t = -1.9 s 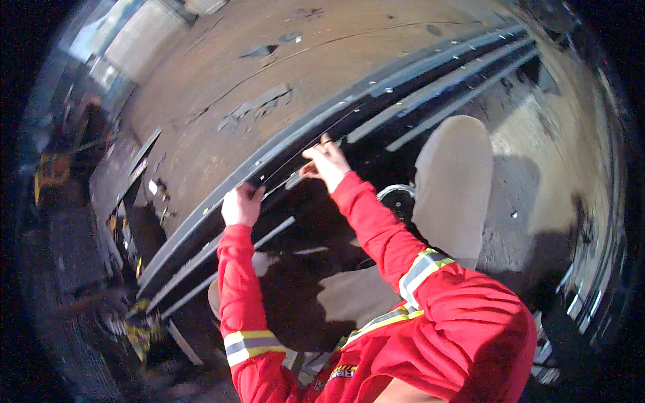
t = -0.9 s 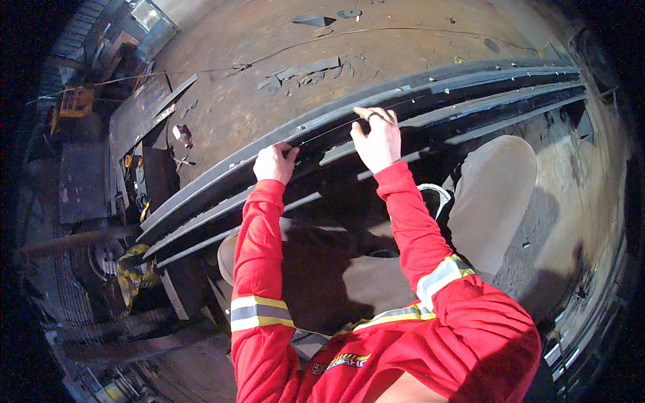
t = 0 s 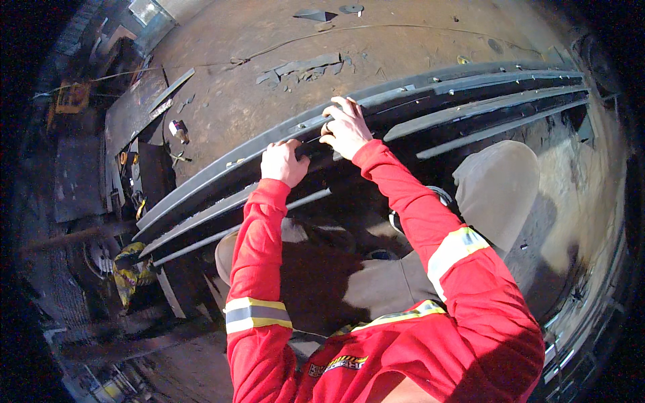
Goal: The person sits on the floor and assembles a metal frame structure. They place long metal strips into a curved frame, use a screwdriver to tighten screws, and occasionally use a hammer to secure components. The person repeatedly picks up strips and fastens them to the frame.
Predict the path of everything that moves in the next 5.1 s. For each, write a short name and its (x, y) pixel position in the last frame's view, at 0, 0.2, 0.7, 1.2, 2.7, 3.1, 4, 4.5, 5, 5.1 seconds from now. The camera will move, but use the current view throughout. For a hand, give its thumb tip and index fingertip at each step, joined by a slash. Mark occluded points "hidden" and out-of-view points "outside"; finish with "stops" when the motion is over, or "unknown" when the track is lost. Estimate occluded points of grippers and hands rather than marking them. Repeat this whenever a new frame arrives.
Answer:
left hand: (306, 159)/(297, 144) (308, 161)/(297, 142) (313, 166)/(299, 144) (301, 155)/(293, 149) (298, 154)/(291, 154) (295, 150)/(289, 148) (296, 147)/(299, 131) (299, 142)/(311, 129) (299, 146)/(299, 134) (300, 145)/(297, 133)

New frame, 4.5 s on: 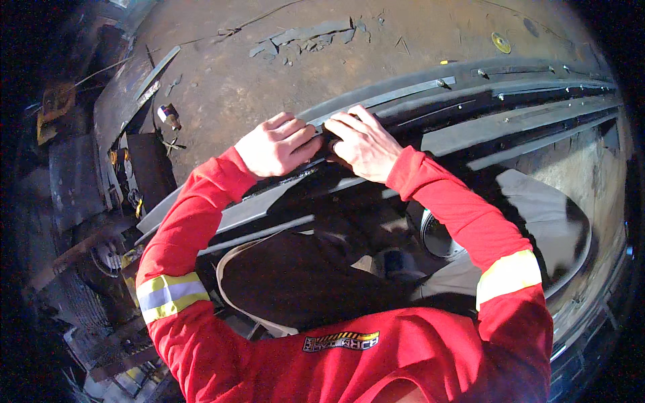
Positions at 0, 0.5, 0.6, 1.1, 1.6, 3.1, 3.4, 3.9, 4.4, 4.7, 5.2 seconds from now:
thin flat metal strip: (393, 126) (393, 127) (392, 128) (388, 124) (388, 125) (380, 136) (388, 135) stops
left hand: (303, 155)/(318, 139) (303, 160)/(301, 149) (304, 158)/(298, 147) (292, 169)/(280, 153) (301, 165)/(291, 160) (289, 164)/(280, 160) (297, 163)/(284, 159) (301, 161)/(285, 161) stops

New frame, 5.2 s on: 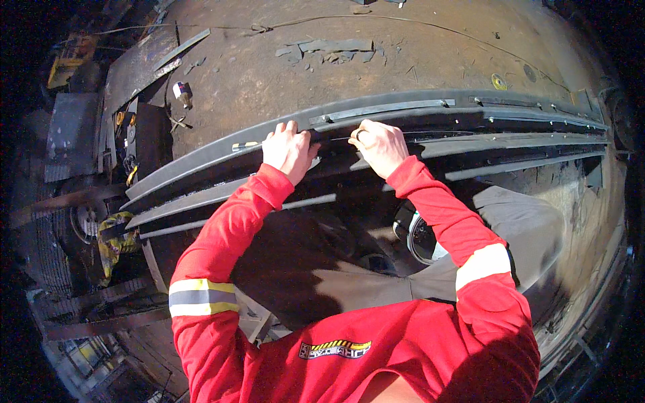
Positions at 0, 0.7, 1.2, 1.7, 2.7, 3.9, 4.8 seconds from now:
thin flat metal strip: (397, 134) (398, 135) (406, 132) (419, 130) (419, 119) (428, 121) (423, 113)
left hand: (317, 147)/(302, 142) (320, 145)/(304, 141) (330, 145)/(323, 133) (351, 143)/(352, 133) (360, 135)/(354, 127) (369, 129)/(371, 127) (451, 119)/(436, 104)
right hand: (353, 142)/(360, 142) (355, 141)/(360, 138) (361, 138)/(368, 139) (363, 134)/(366, 136) (374, 128)/(376, 126) (452, 124)/(455, 124) (458, 121)/(451, 115)

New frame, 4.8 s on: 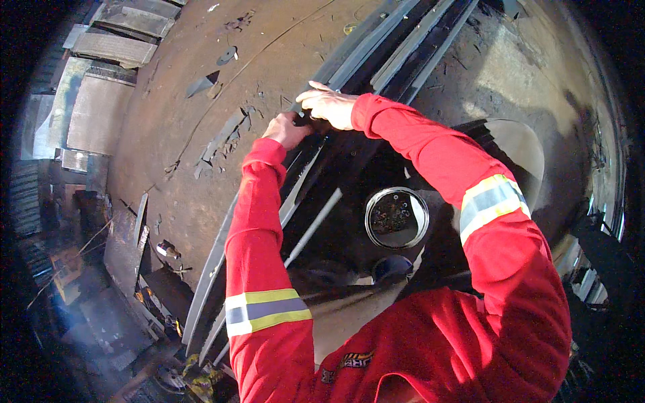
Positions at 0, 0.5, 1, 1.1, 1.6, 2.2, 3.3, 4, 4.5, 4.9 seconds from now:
thin flat metal strip: (294, 144) (298, 140) (300, 139) (300, 139) (302, 136) (305, 135) hidden hidden hidden hidden
thin flat metal strip: hidden hidden hidden hidden hidden hidden hidden (295, 400) (295, 400) (306, 386)
left hand: (315, 125)/(301, 123) (310, 128)/(295, 124) (302, 136)/(295, 128) (302, 136)/(295, 130) (305, 139)/(296, 130) (306, 138)/(298, 126) (282, 219)/(273, 211) (326, 359)/(322, 360) (351, 341)/(346, 340) (357, 325)/(354, 328)
right hand: (325, 118)/(315, 120) (325, 121)/(316, 123) (323, 123)/(320, 123) (323, 123)/(320, 123) (324, 127)/(322, 125) (327, 123)/(326, 122) (369, 127)/(368, 123) (345, 54)/(327, 15) (349, 83)/(326, 49) (346, 82)/(323, 63)

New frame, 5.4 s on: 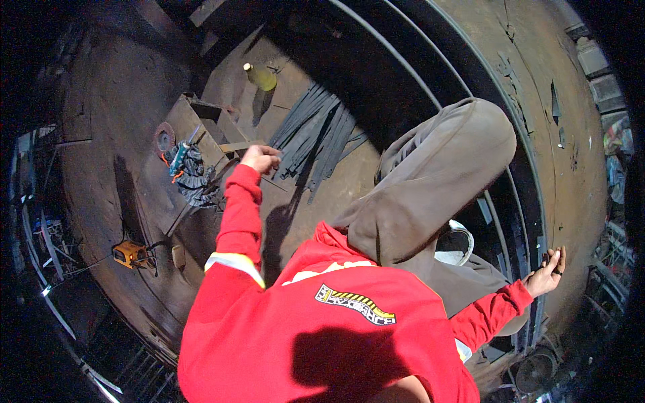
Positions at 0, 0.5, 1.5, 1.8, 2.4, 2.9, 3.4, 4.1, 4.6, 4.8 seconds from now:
thin flat metal strip: (284, 123) (257, 100) (554, 218) (551, 216) (549, 210) (548, 203) (547, 198) (554, 202) stops
left hand: (279, 160)/(278, 155) (137, 133)/(146, 133) (503, 124)/(504, 120) (494, 123)/(494, 117) stops
right hand: (557, 254)/(560, 249) (549, 247)/(550, 245) (535, 229)/(536, 227) (529, 219)/(530, 218) (528, 216)/(528, 218) (529, 218)/(530, 221) (530, 218)/(532, 219) (510, 157)/(515, 156) (509, 153)/(512, 155) (510, 151)/(512, 155)

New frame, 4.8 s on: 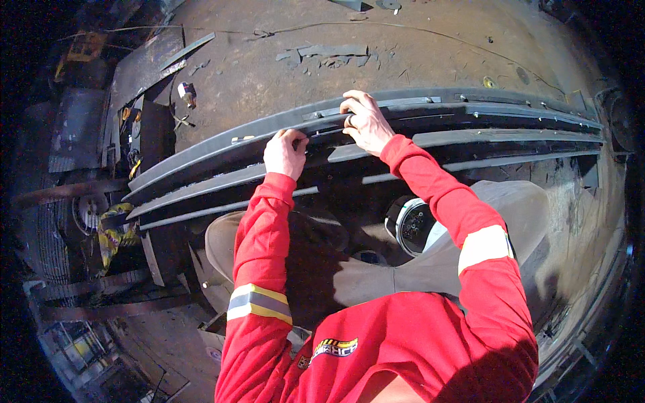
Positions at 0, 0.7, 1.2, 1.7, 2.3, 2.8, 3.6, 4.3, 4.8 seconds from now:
yellow and black screwdriver: (248, 138) (248, 138) (247, 131) (245, 123) (239, 121) (244, 126) (272, 147) stops
left hand: (305, 140)/(301, 138) (231, 132)/(226, 131) (267, 127)/(255, 134) (251, 118)/(238, 132) (240, 125)/(249, 111) (237, 134)/(247, 117) (271, 161)/(268, 147) (272, 155)/(271, 145) (275, 153)/(273, 145)

